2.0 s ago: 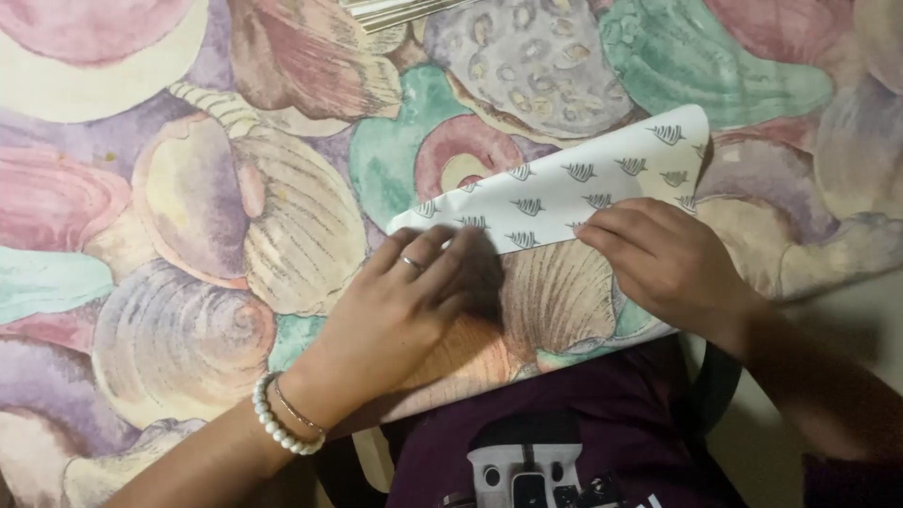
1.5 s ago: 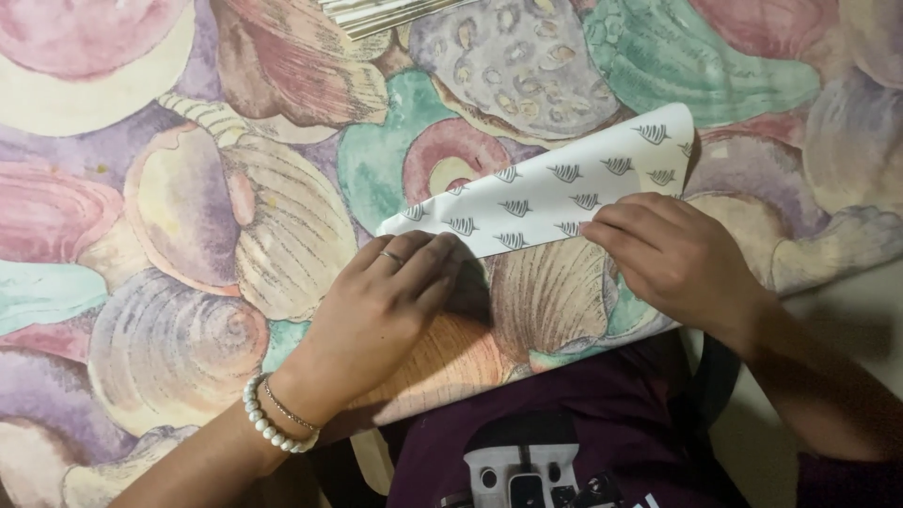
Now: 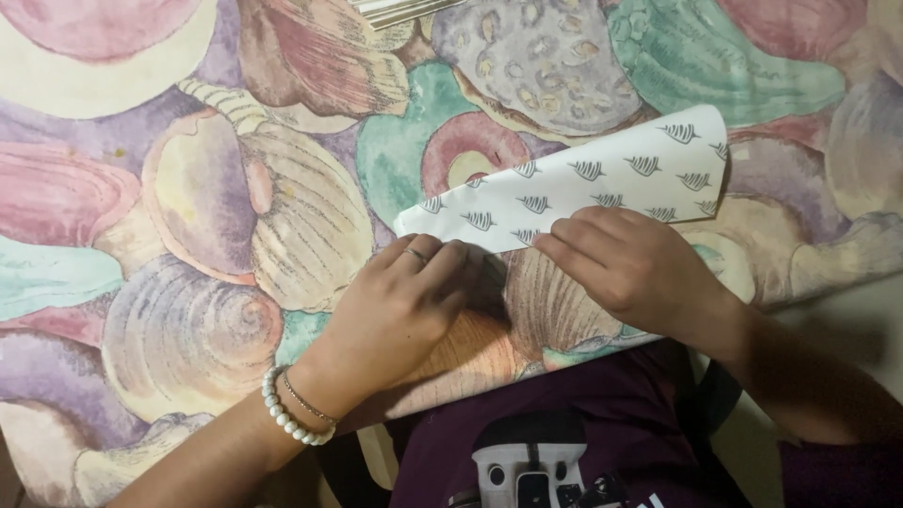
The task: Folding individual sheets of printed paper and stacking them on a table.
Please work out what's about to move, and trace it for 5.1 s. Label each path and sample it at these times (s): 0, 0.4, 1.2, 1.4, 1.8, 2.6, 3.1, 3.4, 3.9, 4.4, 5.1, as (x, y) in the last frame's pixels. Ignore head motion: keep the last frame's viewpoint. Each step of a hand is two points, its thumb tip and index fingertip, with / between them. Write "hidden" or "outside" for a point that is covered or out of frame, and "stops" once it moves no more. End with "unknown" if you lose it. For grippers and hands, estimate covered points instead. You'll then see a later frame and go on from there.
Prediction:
left hand: (461, 289)/(467, 277) (427, 276)/(461, 261) (430, 263)/(467, 249) (430, 265)/(474, 240) (454, 261)/(472, 240) (426, 270)/(465, 245) (439, 280)/(523, 233) (457, 280)/(476, 271) (454, 282)/(475, 269) (470, 293)/(495, 247) (465, 291)/(508, 249)
right hand: (564, 245)/(542, 240) (650, 231)/(618, 225) (641, 241)/(623, 229) (628, 240)/(619, 223) (629, 249)/(619, 232) (609, 145)/(600, 145) (637, 233)/(619, 225) (661, 238)/(610, 226) (705, 227)/(671, 216) (664, 254)/(634, 222) (539, 220)/(514, 147)

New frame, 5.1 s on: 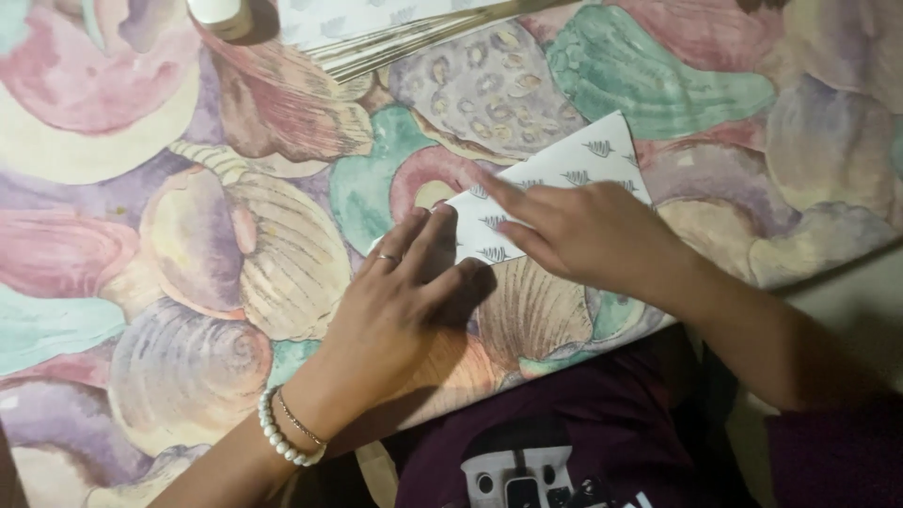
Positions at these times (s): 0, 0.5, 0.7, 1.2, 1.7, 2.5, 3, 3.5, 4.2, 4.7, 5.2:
folded leaf-print paper sheet: (519, 202) (532, 203) (526, 201) (523, 200) (514, 198) (524, 200) (517, 197) (524, 200) (537, 207) outside outside
left hand: (439, 308)/(473, 265) (467, 320)/(474, 269) (474, 320)/(478, 265) (402, 307)/(436, 280) (395, 307)/(427, 287) (424, 317)/(482, 255) (434, 316)/(489, 261) (435, 319)/(458, 253) (451, 357)/(448, 264) (420, 283)/(453, 202) (370, 35)/outside
right hand: (502, 236)/(471, 172) (627, 135)/(635, 151) (595, 177)/(623, 149) (604, 230)/(591, 230) (489, 244)/(474, 186) (601, 244)/(566, 245) (504, 260)/(464, 206) (589, 162)/(583, 133) (586, 135)/(583, 135) outside outside

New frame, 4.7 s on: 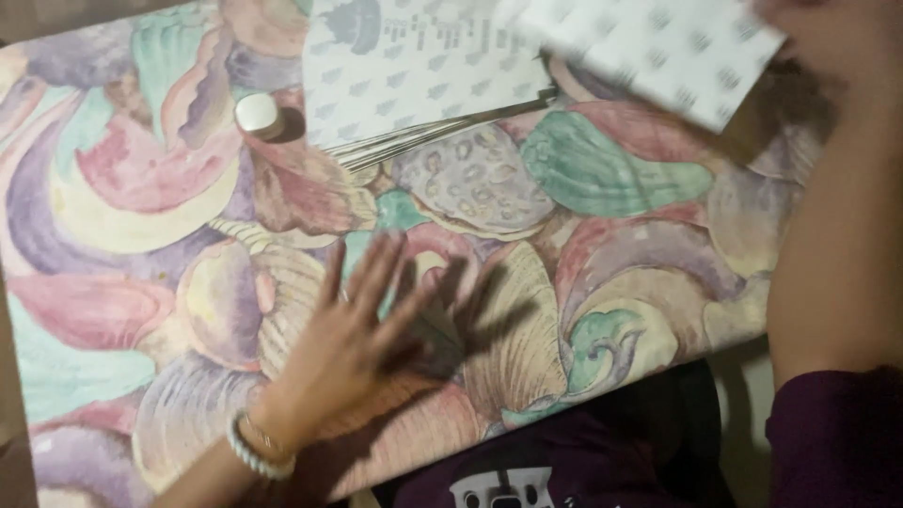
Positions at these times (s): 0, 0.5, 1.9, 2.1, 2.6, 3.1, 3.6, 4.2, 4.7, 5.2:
folded leaf-print paper sheet: (642, 42) (710, 37) stops
leaf-print paper sheet with logo and text: (420, 63) (420, 63) (412, 40) (409, 46) (409, 43) (407, 44) (390, 34) (418, 218) (388, 179) (384, 191)
left hand: (415, 336)/(442, 270) (380, 138)/(351, 72) (391, 132)/(390, 125) (384, 119)/(393, 118) (368, 136)/(396, 86) (386, 122)/(384, 138) (346, 80)/(271, 70) (329, 203)/(317, 191) (255, 191)/(253, 195) (255, 213)/(263, 210)
right hand: (758, 8)/(768, 19) (573, 4)/outside (425, 129)/(421, 100) (435, 117)/(427, 108) (431, 76)/(446, 78) (446, 67)/(452, 60) (461, 70)/outside (461, 256)/(420, 252) (500, 170)/(536, 64) (523, 190)/(524, 83)

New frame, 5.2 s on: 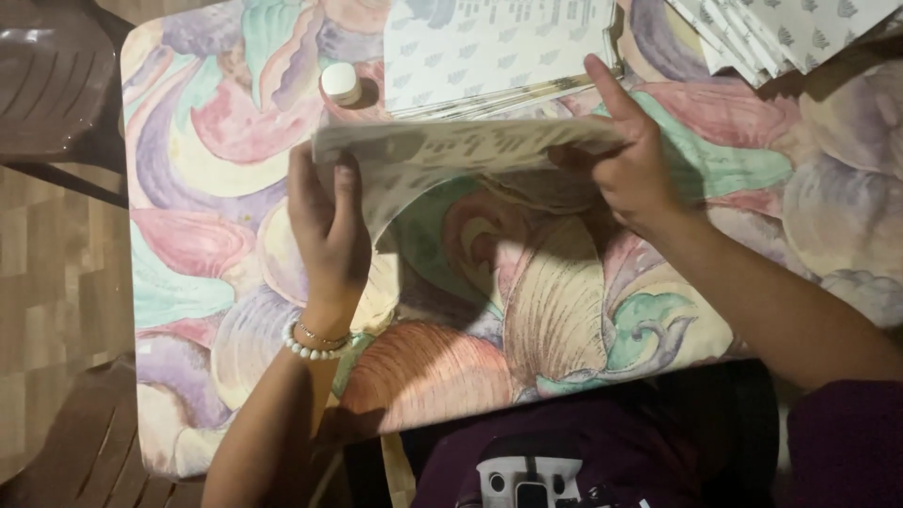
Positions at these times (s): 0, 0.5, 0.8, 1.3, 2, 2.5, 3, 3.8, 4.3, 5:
leaf-print paper sheet with logo and text: (451, 152) (460, 156) (445, 158) (445, 143) (444, 148) (449, 143) (442, 139) (435, 181) (498, 279) (489, 275)
left hand: (338, 162)/(345, 162) (344, 169)/(354, 186) (333, 174)/(339, 173) (330, 171)/(343, 172) (330, 170)/(344, 164) (338, 172)/(348, 173) (336, 174)/(345, 156) (347, 192)/(360, 172) (403, 219)/(405, 189) (396, 216)/(400, 220)
right hand: (583, 171)/(595, 63) (552, 157)/(587, 66) (548, 160)/(601, 58) (540, 167)/(556, 107) (543, 165)/(564, 133) (542, 167)/(573, 134) (506, 109)/(536, 31) (490, 95)/(485, 100) (473, 202)/(475, 201) (482, 196)/(478, 198)

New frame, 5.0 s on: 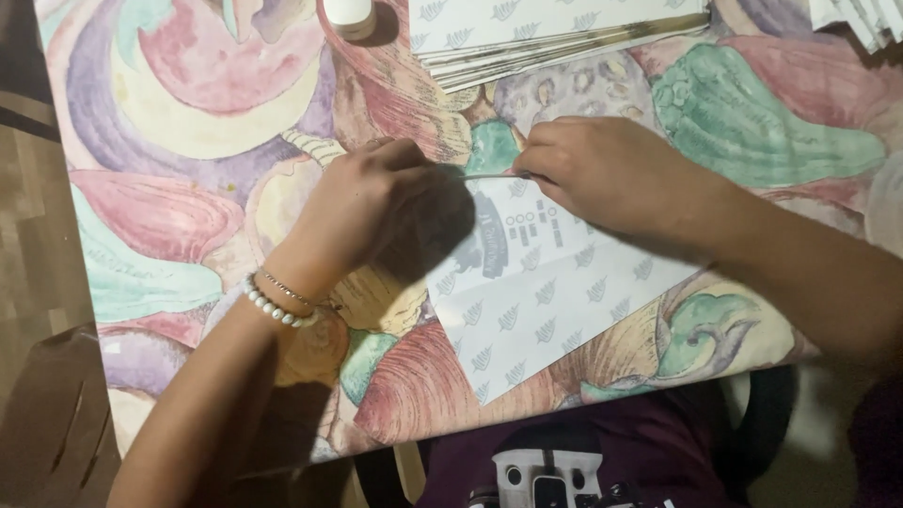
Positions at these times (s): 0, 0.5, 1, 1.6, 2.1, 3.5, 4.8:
leaf-print paper sheet with logo and text: (536, 268) (529, 267) (530, 271) (531, 271) (549, 268) (557, 264) (561, 262)
left hand: (423, 191)/(427, 195) (443, 204)/(436, 198) (436, 210)/(428, 215) (429, 232)/(475, 166) (453, 222)/(467, 195) (493, 225)/(522, 172) (496, 241)/(536, 185)
right hand: (535, 173)/(528, 172) (576, 187)/(493, 174) (565, 179)/(479, 172) (558, 187)/(503, 185) (652, 181)/(592, 163) (608, 190)/(570, 177) (658, 183)/(622, 168)

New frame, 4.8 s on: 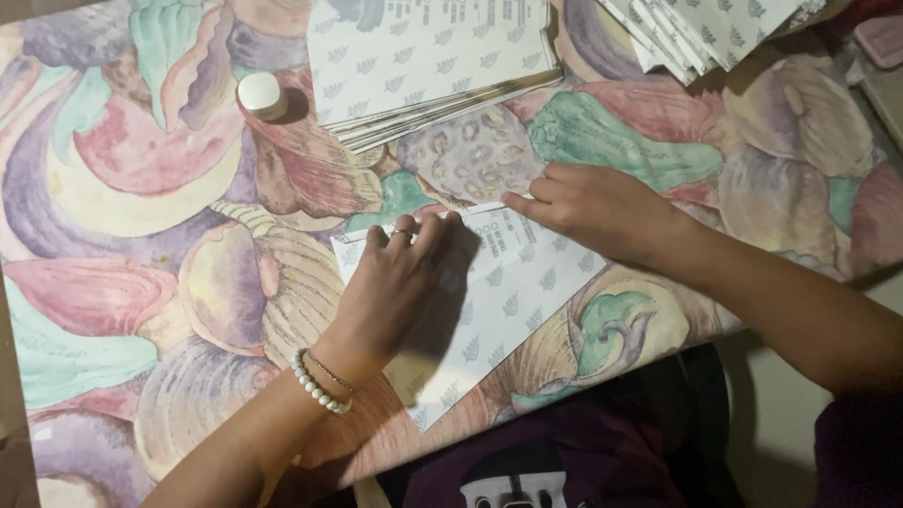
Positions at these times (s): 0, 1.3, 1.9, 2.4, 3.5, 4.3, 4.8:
left hand: (417, 279)/(444, 226) (444, 254)/(463, 203) (446, 251)/(455, 207) (386, 282)/(389, 237) (452, 226)/(489, 203) (471, 233)/(489, 218) (503, 193)/(491, 190)
right hand: (544, 210)/(513, 202) (595, 207)/(571, 185) (574, 207)/(521, 201) (581, 221)/(544, 198) (604, 173)/(583, 147) (555, 202)/(554, 196) (586, 153)/(579, 149)

